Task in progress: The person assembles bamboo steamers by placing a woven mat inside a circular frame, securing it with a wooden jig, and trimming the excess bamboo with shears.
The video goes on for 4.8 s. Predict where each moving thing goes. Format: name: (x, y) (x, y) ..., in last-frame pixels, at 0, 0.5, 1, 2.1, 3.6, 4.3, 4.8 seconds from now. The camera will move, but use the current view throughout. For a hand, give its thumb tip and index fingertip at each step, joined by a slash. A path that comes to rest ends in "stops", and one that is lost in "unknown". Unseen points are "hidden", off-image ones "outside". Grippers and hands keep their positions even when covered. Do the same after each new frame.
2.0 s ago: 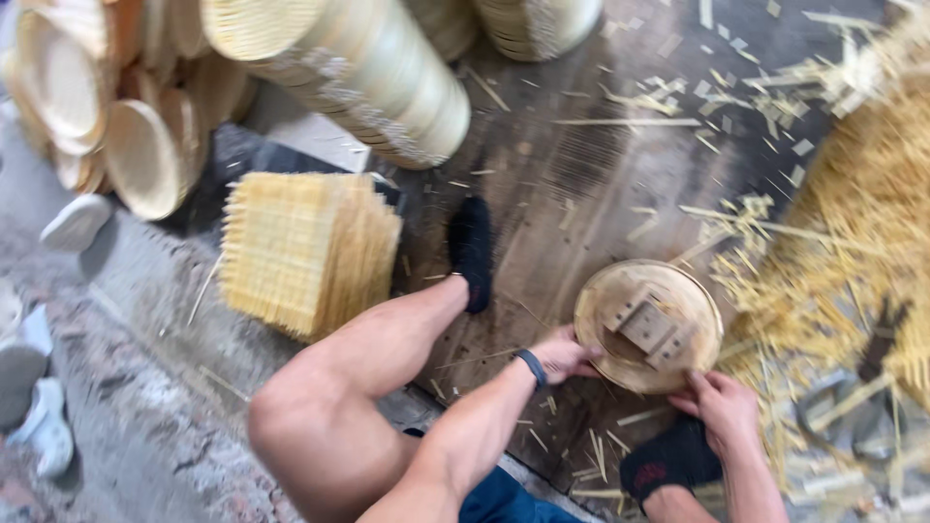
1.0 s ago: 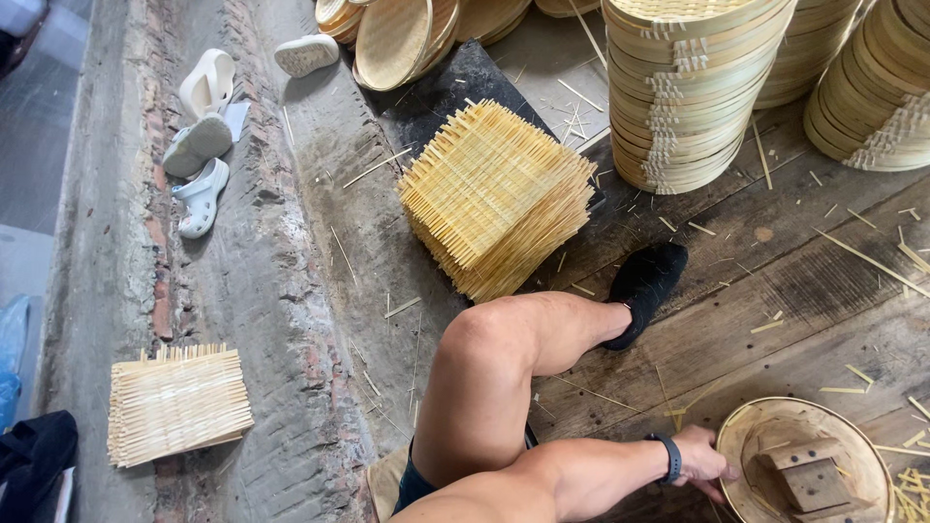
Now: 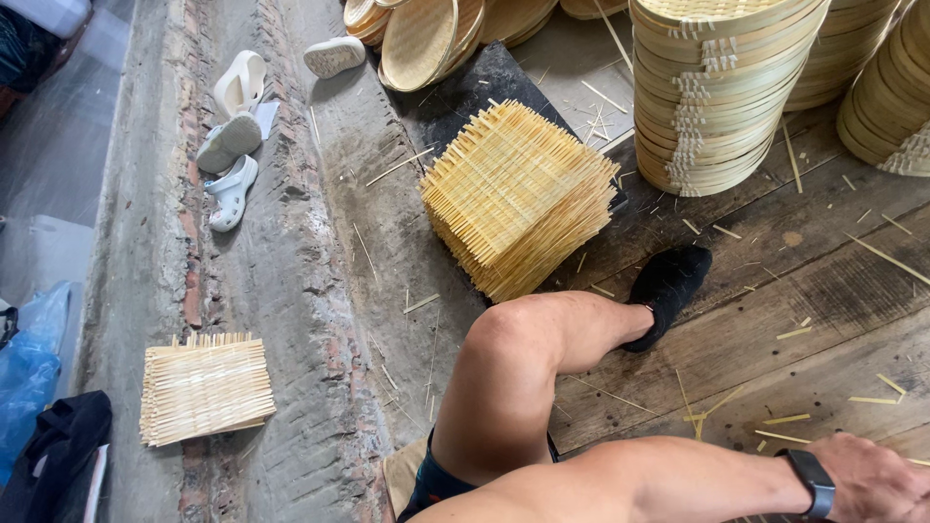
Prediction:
round woven bamboo steamer tray: (850, 495) (865, 507) (806, 369) (810, 475) outside outside outside
round wooden jig with handle: hidden hidden (875, 519) hidden (838, 509) stops
left hand: outside (916, 471)/(917, 458) (765, 275)/(764, 296) (775, 390)/(771, 386) (782, 21)/(825, 18) outside (922, 74)/outside
right hand: (800, 405)/(783, 394) (810, 435)/(788, 412) outside outside outside outside outside

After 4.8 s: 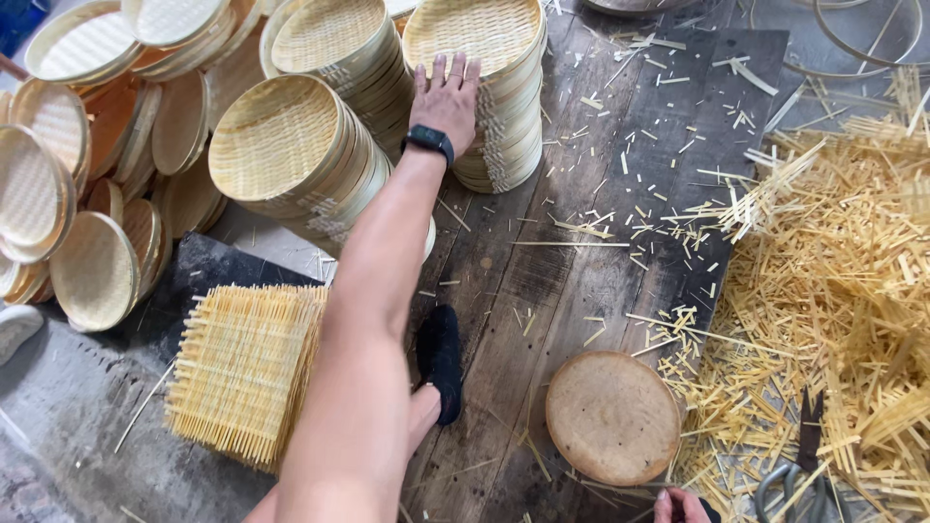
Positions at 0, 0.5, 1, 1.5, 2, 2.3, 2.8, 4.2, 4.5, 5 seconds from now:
woven bamboo mat: (243, 366) (225, 353) (190, 379) (625, 409) (612, 390) (636, 398) (626, 399) stops
thin bamboo hoop: outside outside outside outside outside outside outside outside (680, 433) (663, 416)
left hand: (456, 97)/(476, 58) (302, 380)/(267, 365) (214, 362)/(215, 364) (575, 475)/(592, 459) (551, 374)/(545, 361) (566, 382)/(559, 367) (583, 348)/(553, 301) (636, 367)/(643, 433) (593, 345)/(602, 374) (590, 344)/(584, 368)
right hand: (662, 470)/(668, 471) (666, 471)/(669, 475) (674, 462)/(678, 467) (689, 444)/(677, 434) (657, 429)/(659, 423) outside outside (701, 457)/(708, 441) (839, 458)/(786, 460) (791, 440)/(754, 462)

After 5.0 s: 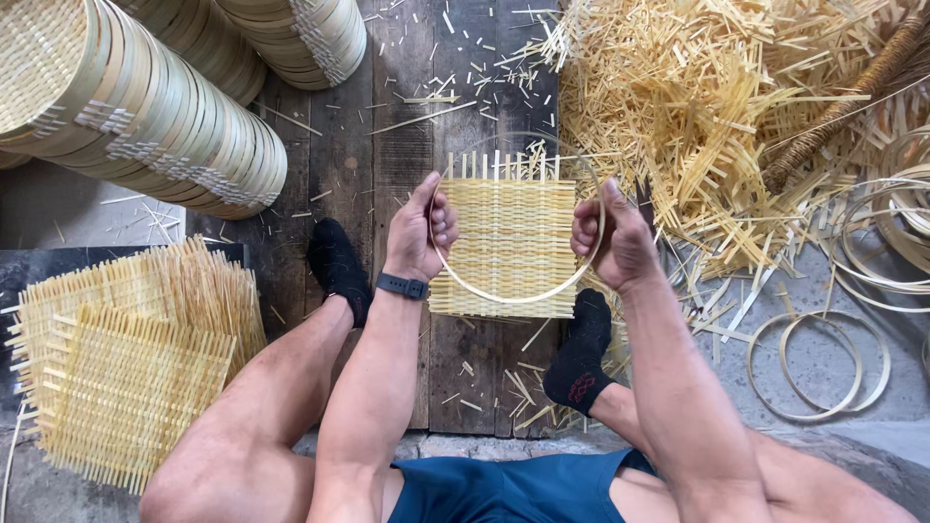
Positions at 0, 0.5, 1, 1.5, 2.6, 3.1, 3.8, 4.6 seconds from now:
woven bamboo mat: (503, 244) (503, 244) (503, 244) (503, 244) (518, 232) (519, 224) (514, 243) (495, 249)
thin bamboo hoop: (516, 218) (495, 218) (492, 237) (491, 234) (519, 242) (523, 235) (505, 259) (501, 252)
left hand: (436, 183)/(439, 208) (420, 202)/(427, 203) (435, 234)/(429, 224) (437, 236)/(427, 229) (459, 239)/(449, 231) (461, 229)/(453, 219) (499, 197)/(498, 197) (507, 190)/(495, 202)
right hand: (606, 187)/(589, 219) (557, 214)/(561, 205) (548, 231)/(552, 221) (547, 231)/(554, 224) (559, 234)/(565, 221) (553, 235)/(577, 195) (470, 314)/(471, 260) (529, 198)/(530, 200)

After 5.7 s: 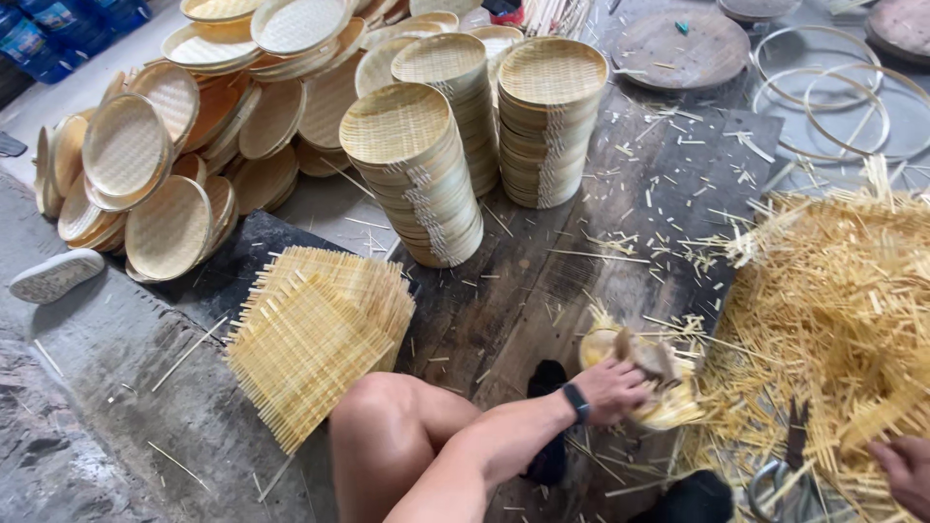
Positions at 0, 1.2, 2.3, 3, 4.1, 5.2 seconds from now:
round wooden jig with handle: (644, 370) (593, 413) (603, 423) (600, 433) stops
woven bamboo mat: (639, 381) (606, 402) (615, 414) stops
thin bamboo hoop: (639, 381) (604, 401) (614, 413) stops
shears with gray-green handles: (792, 465) (764, 446) (700, 457) (702, 468) (692, 447) (696, 456)
left hand: (625, 406)/(639, 396) (610, 438)/(625, 386) (625, 443)/(634, 381) (601, 462)/(652, 406) (651, 456)/(655, 404) (606, 452)/(632, 382)

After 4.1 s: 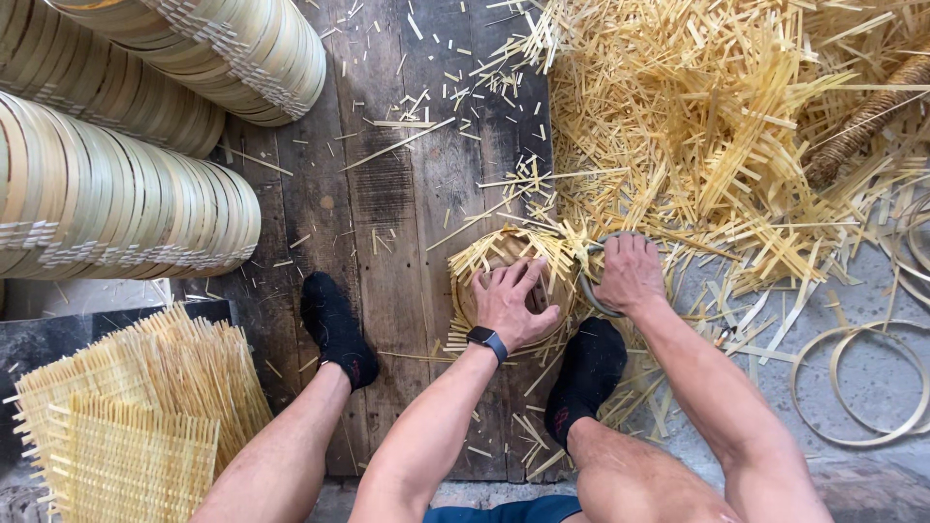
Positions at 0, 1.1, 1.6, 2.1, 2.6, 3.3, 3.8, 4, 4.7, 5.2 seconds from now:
woven bamboo mat: (510, 292) (507, 293) (505, 291) (513, 303) (516, 319) (505, 313) (505, 296) (507, 294) (501, 301) (493, 283)
thin bamboo hoop: (510, 292) (507, 293) (505, 291) (513, 303) (516, 319) (505, 313) (505, 296) (507, 294) (501, 301) (493, 283)
shears with gray-green handles: (591, 272) (601, 268) (595, 267) (593, 271) (590, 286) (655, 250) stops
left hand: (555, 311)/(540, 257) (517, 328)/(507, 251) (536, 328)/(522, 259) (537, 307)/(516, 258) (552, 326)/(524, 262) (528, 335)/(536, 283) (509, 236)/(501, 233) (517, 243)/(511, 242) (452, 296)/(450, 292) (478, 328)/(481, 319)
right hand: (596, 274)/(620, 253) (615, 273)/(629, 266) (601, 279)/(623, 263) (597, 284)/(618, 259) (598, 288)/(622, 267) (630, 281)/(660, 283) (559, 281)/(564, 276) (558, 285)/(562, 283) (554, 307)/(562, 304) (540, 314)/(536, 315)

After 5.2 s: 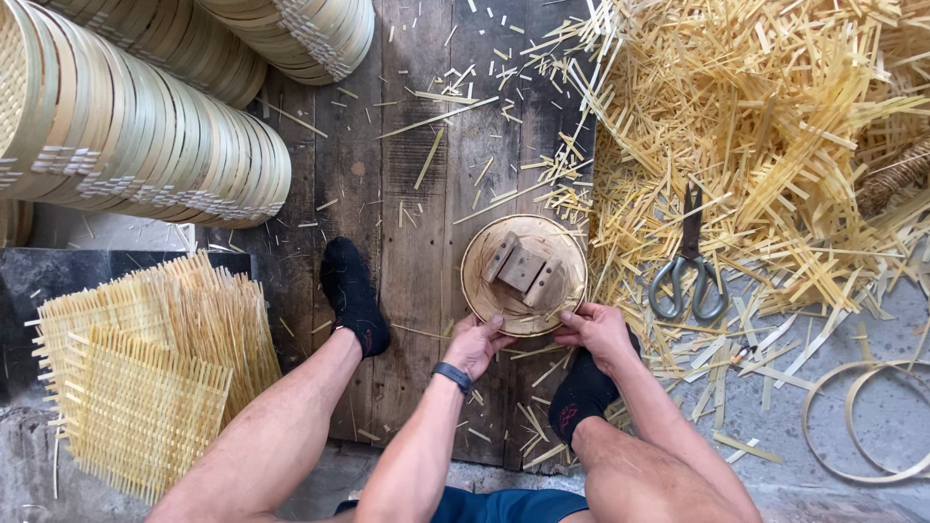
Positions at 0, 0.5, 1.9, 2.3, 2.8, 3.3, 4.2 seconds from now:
round wooden jig with handle: (523, 273) (542, 262) (599, 306) (610, 329) (595, 264) (573, 306) hidden
woven bamboo mat: (523, 275) (519, 259) (464, 185) (419, 5) (483, 65) stops
thin bamboo hoop: (523, 275) (522, 259) (464, 185) (419, 5) (483, 65) stops
woven bamboo mat: (145, 414) (145, 414) (145, 414) (145, 414) (145, 414) (323, 363) (582, 288)
left hand: (497, 318)/(499, 309) (494, 299)/(498, 270) (505, 246)/(506, 225) (439, 99)/(448, 84) (372, 226)/(370, 178) (314, 264)/(296, 211) (573, 366)/(597, 326)
right hand: (563, 312)/(558, 312) (584, 280)/(566, 275) (639, 314)/(613, 296) (651, 338)/(634, 316) (629, 293)/(611, 263) (615, 313)/(610, 302) (631, 292)/(635, 282)

